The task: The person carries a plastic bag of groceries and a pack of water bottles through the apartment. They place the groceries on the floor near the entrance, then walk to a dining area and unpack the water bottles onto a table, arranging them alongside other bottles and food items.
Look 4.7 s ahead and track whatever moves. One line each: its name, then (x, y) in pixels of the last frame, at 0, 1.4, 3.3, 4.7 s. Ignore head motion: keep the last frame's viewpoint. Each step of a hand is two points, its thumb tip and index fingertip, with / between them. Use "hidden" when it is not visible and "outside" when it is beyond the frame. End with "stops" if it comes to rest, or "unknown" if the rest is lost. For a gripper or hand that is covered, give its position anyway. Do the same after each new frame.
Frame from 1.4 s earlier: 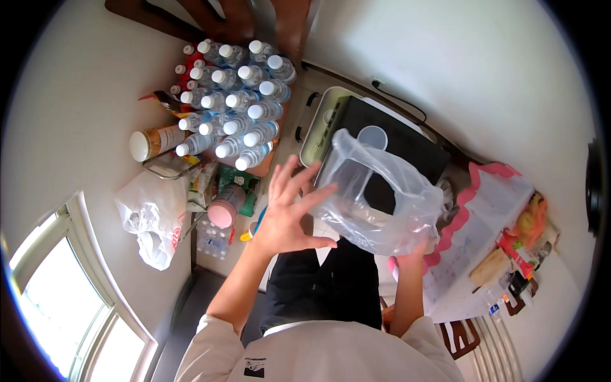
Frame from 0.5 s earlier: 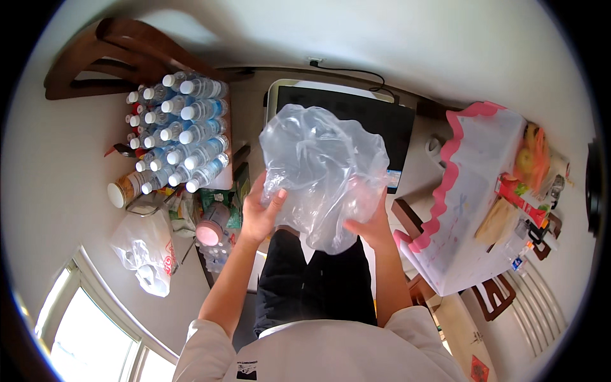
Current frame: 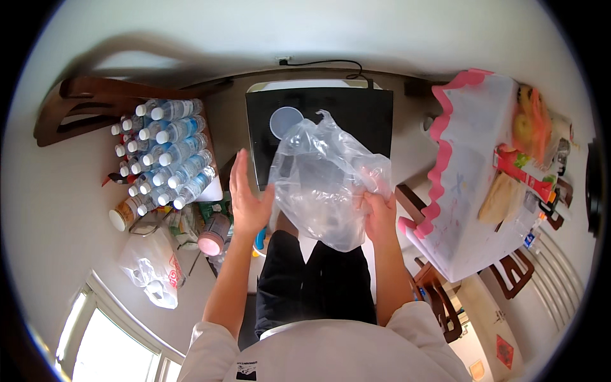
clear plastic bag: (327, 183) (399, 201) (463, 262) outside
red and white juice carton: (524, 171) (524, 171) (524, 183) (392, 355)
left hand: (278, 187)/(243, 152) (412, 197)/(399, 166) (492, 236)/(491, 202) outside/(361, 364)
right hand: (365, 198)/(359, 172) (395, 222)/(392, 217) (533, 202)/(557, 188) unknown

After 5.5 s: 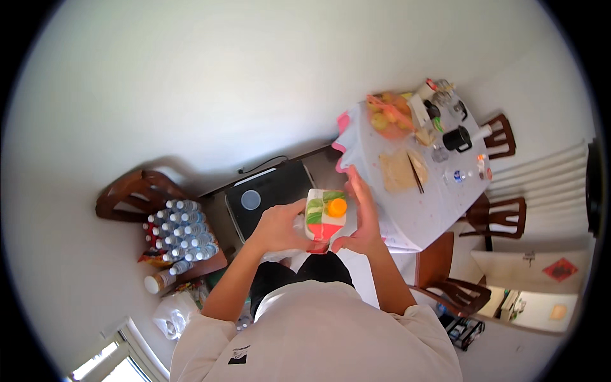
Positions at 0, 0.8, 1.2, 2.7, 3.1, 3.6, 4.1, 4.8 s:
clear plastic bag: (280, 254) (405, 239) (418, 219) (423, 191) (431, 192) (428, 194) (424, 196) (418, 194)
red and white juice carton: (325, 219) (432, 214) (442, 216) (445, 202) (453, 204) (450, 205) (442, 204) (438, 200)
orange screw cap: (336, 207) (434, 216) (445, 213) (453, 199) (459, 200) (454, 208) (453, 210) (458, 218)
left hand: (320, 246)/(316, 209) (425, 229)/(419, 205) (437, 219)/(433, 207) (441, 203)/(439, 197) (445, 203)/(444, 201) (442, 205)/(441, 195) (440, 207)/(437, 194) (437, 201)/(431, 186)
right hand: (328, 241)/(350, 180) (428, 221)/(445, 213) (448, 227)/(460, 217) (455, 217)/(465, 203) (465, 217)/(472, 208) (460, 220)/(462, 213) (452, 215)/(455, 209) (455, 219)/(459, 215)

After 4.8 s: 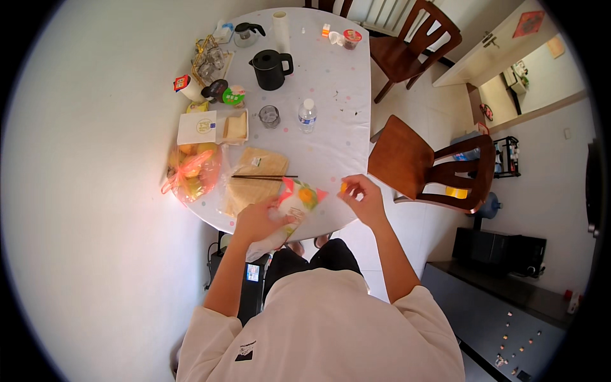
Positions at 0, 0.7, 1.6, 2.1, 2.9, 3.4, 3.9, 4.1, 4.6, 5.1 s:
clear plastic bag: (264, 244) (259, 241) (265, 236) (264, 237) (273, 239) (274, 239) (269, 240) (267, 238) (269, 239) (274, 234)
red and white juice carton: (297, 205) (264, 199) (277, 199) (276, 200) (286, 198) (287, 198) (285, 202) (284, 200) (288, 203) (288, 194)
orange screw cap: (344, 187) (334, 211) hidden hidden hidden hidden hidden hidden hidden hidden
left hand: (292, 219)/(278, 197) (232, 198)/(252, 190) (248, 187)/(266, 182) (250, 187)/(265, 182) (260, 189)/(274, 183) (261, 190)/(275, 183) (257, 188)/(270, 183) (253, 187)/(268, 180) (260, 189)/(272, 184) (257, 184)/(273, 177)
right hand: (340, 195)/(341, 185) (321, 210)/(322, 192) (321, 223)/(319, 197) (321, 225)/(319, 200) (329, 221)/(331, 199) (327, 222)/(330, 200) (342, 221)/(333, 200) (339, 223)/(334, 200) (351, 215)/(340, 215) (344, 206)/(328, 201)

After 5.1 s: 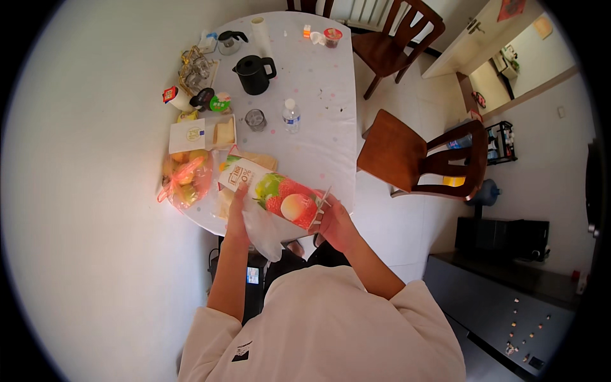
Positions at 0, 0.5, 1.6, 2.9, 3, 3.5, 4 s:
clear plastic bag: (263, 232) (264, 229) (272, 233) (275, 238) (270, 245) (214, 251) (195, 267)
red and white juice carton: (273, 192) (267, 188) (272, 194) (260, 198) (259, 201) (215, 229) hidden
small black device: hidden hidden hidden hidden hidden (231, 217) (204, 249)
left hand: (242, 184)/(259, 177) (238, 185)/(248, 175) (251, 197)/(247, 181) (258, 214)/(265, 214) (255, 220)/(262, 221) (230, 245)/(204, 207) (181, 250)/(184, 206)
right hand: (329, 199)/(313, 197) (315, 208)/(303, 205) (317, 217)/(305, 212) (407, 213)/(401, 211) (394, 249)/(388, 250) (253, 223)/(225, 199) (203, 257)/(172, 238)

